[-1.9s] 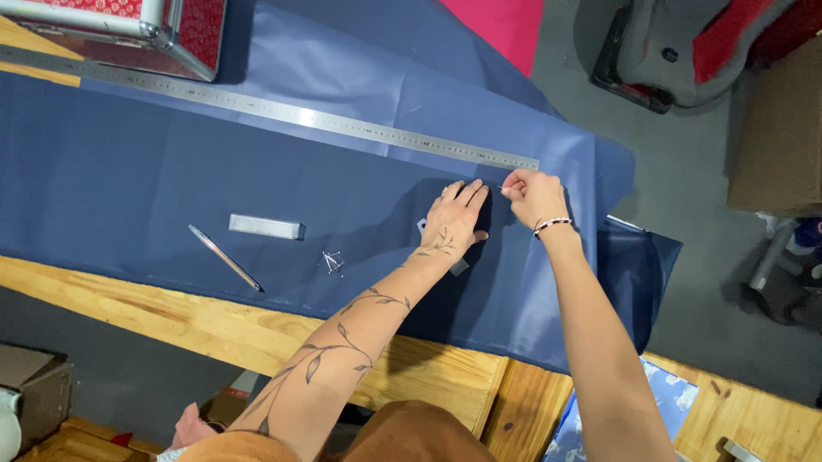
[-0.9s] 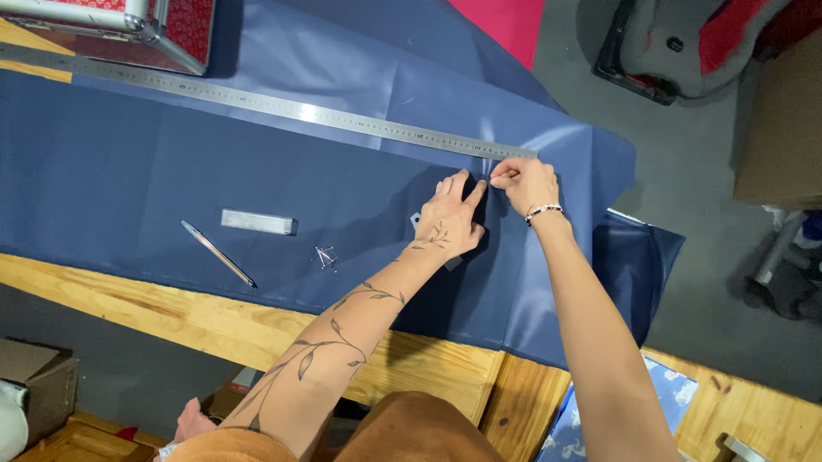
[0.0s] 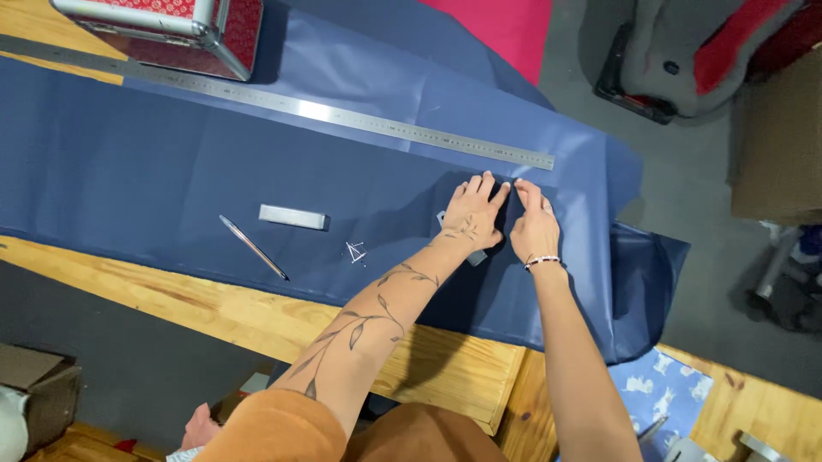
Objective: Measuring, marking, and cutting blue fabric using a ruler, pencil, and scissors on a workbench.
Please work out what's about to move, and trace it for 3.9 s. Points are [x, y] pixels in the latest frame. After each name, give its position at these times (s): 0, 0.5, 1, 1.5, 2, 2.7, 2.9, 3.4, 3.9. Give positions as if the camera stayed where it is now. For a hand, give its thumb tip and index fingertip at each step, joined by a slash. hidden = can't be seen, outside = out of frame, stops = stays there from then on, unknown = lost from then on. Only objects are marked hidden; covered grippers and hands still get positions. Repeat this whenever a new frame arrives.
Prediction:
sewing pin: hidden hidden [362, 258] [487, 212] [499, 198] [391, 155] [394, 155] [392, 153] [389, 151]
left hand: [496, 234]/[505, 186] [399, 189]/[407, 158] [262, 229]/[273, 218] [399, 238]/[415, 209] [392, 251]/[413, 187] [366, 245]/[382, 168] [366, 244]/[377, 161] [372, 224]/[370, 151] [371, 202]/[365, 148]
right hand: [526, 219]/[517, 187] [476, 235]/[474, 221] [365, 270]/[371, 261] [487, 218]/[491, 216] [495, 207]/[497, 206] [396, 158]/[394, 155] [398, 162]/[396, 157] stops

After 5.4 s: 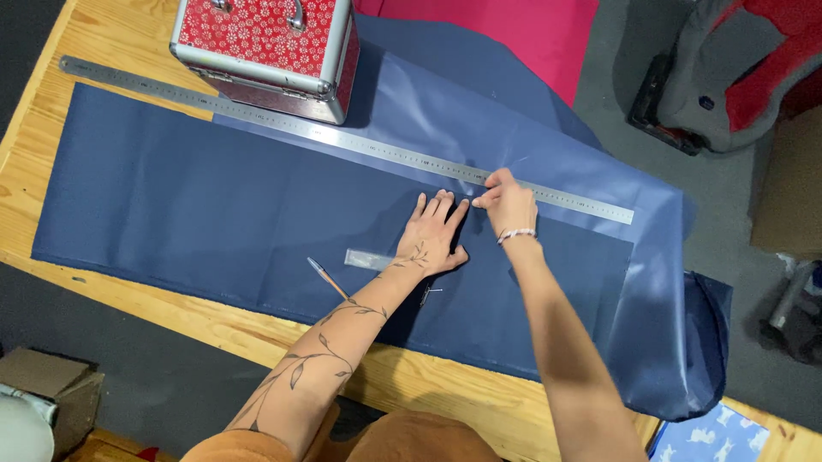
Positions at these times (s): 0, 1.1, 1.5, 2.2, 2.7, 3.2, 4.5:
sewing pin: hidden hidden [438, 297] [471, 306] [464, 305] [474, 283] [357, 168]
left hand: [457, 250]/[466, 202] [416, 246]/[429, 203] [356, 229]/[362, 184] [288, 205]/[283, 161] [280, 205]/[274, 157] [293, 208]/[325, 176] [333, 205]/[340, 169]
right hand: [478, 202]/[489, 191] [446, 297]/[451, 284] [446, 303]/[452, 288] [478, 312]/[483, 310] [474, 313]/[477, 306] [480, 284]/[480, 281] [376, 175]/[376, 175]

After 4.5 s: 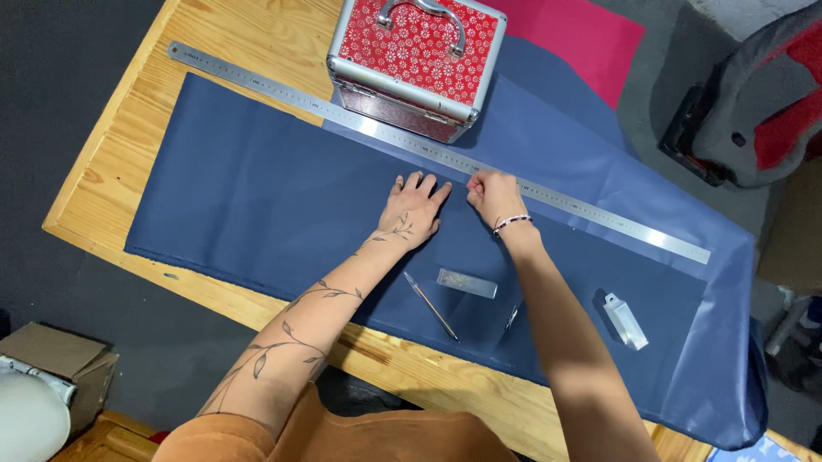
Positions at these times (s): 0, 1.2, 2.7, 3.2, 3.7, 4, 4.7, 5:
sewing pin: hidden hidden hidden hidden [505, 316] [521, 318] [345, 147] [324, 135]
left hand: [436, 222]/[447, 187] [445, 231]/[449, 185] [437, 236]/[451, 187] [462, 223]/[459, 185] [434, 230]/[427, 183] [403, 229]/[393, 185] [303, 187]/[304, 141] [250, 159]/[237, 104]
right hand: [472, 193]/[471, 193] [470, 187]/[466, 186] [463, 188]/[479, 176] [545, 286]/[555, 288] [500, 323]/[510, 318] [521, 318]/[525, 313] [351, 155]/[353, 151] [333, 146]/[334, 141]

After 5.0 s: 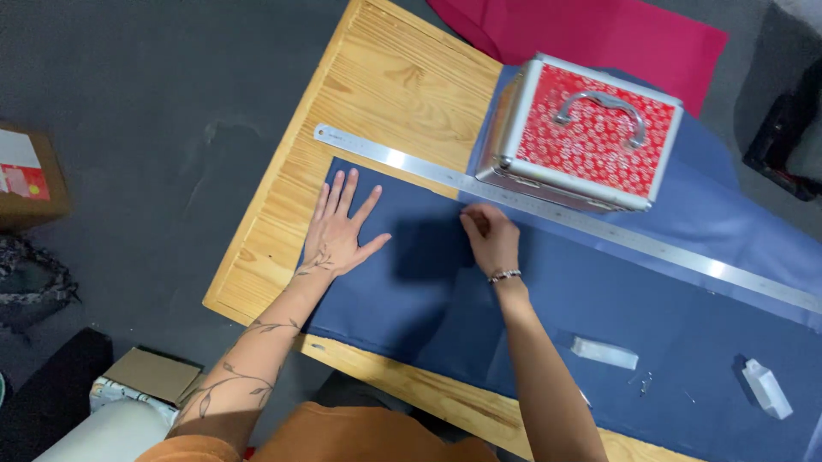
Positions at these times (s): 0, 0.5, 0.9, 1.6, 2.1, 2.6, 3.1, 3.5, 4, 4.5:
sewing pin: [462, 213] [455, 203] [460, 205] [457, 202] [453, 201] [456, 201] [447, 203] stops
left hand: [392, 239]/[383, 188] [390, 235]/[379, 181] [390, 235]/[384, 184] [439, 209]/[436, 190] [440, 203]/[442, 199] [438, 195]/[448, 203] [399, 192]/[397, 180] [354, 183]/[342, 154] [399, 230]/[387, 186] [396, 236]/[379, 184]
right hand: [463, 217]/[465, 212] [463, 210]/[462, 206] [464, 212]/[465, 208] [458, 213]/[459, 208] [459, 210]/[457, 206] [459, 208]/[460, 203] [511, 252]/[521, 246] [670, 411]/[688, 404] [674, 401]/[695, 402] [673, 398]/[682, 399]

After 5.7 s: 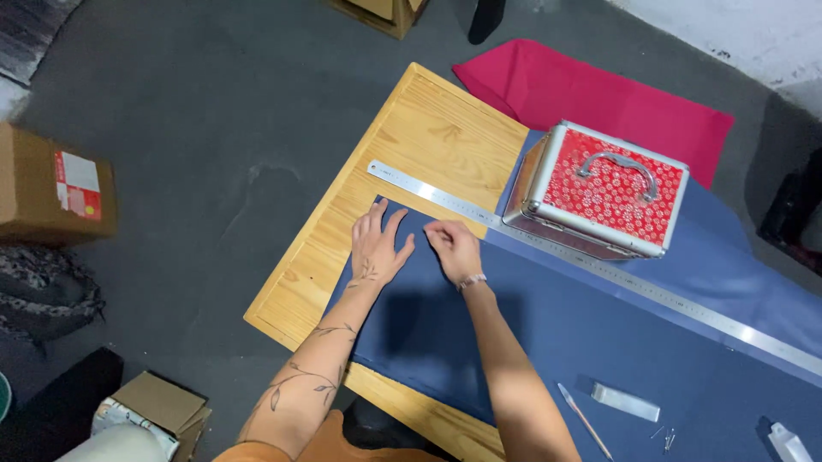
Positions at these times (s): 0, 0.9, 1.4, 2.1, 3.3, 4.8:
sewing pin: [424, 228] [414, 213] [412, 208] hidden hidden hidden
left hand: [411, 233]/[405, 212] [401, 213]/[400, 206] [399, 211]/[394, 198] [429, 262]/[424, 255] [494, 305]/[490, 262] [452, 333]/[464, 334]
right hand: [429, 233]/[429, 227] [424, 222]/[423, 220] [423, 219]/[421, 218] [489, 261]/[467, 265] [481, 332]/[487, 328] [490, 341]/[485, 359]

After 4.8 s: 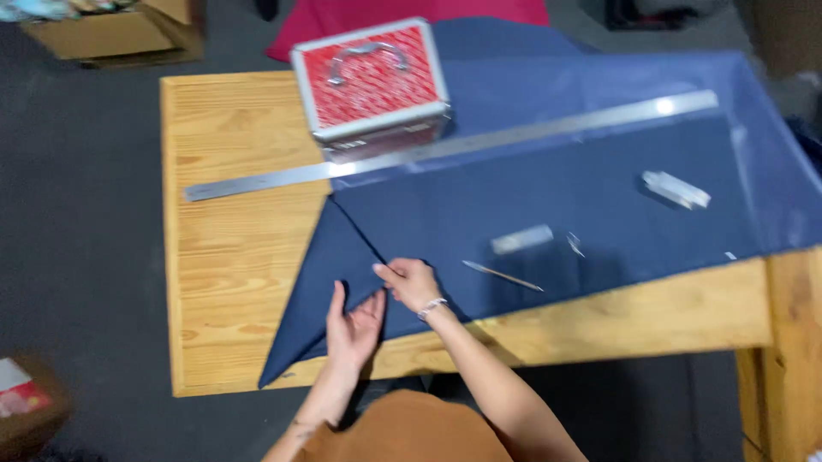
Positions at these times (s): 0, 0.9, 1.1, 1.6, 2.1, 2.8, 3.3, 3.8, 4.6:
dark blue folded fabric: [478, 237] [437, 212] [433, 217] [435, 225] [476, 231] [472, 243] stops
metal scissors: hidden outside outside outside [639, 265] [408, 280] [405, 273] stops
left hand: [341, 283]/[356, 276] [339, 273]/[340, 279] [335, 262]/[338, 272] [327, 272]/[329, 288] [365, 265]/[364, 275] [370, 279]/[363, 284] stops
right hand: [377, 266]/[386, 283] outside outside outside [603, 282]/[622, 294] [411, 308]/[427, 318] [404, 306]/[425, 314] [399, 310]/[424, 316] [393, 304]/[421, 311]

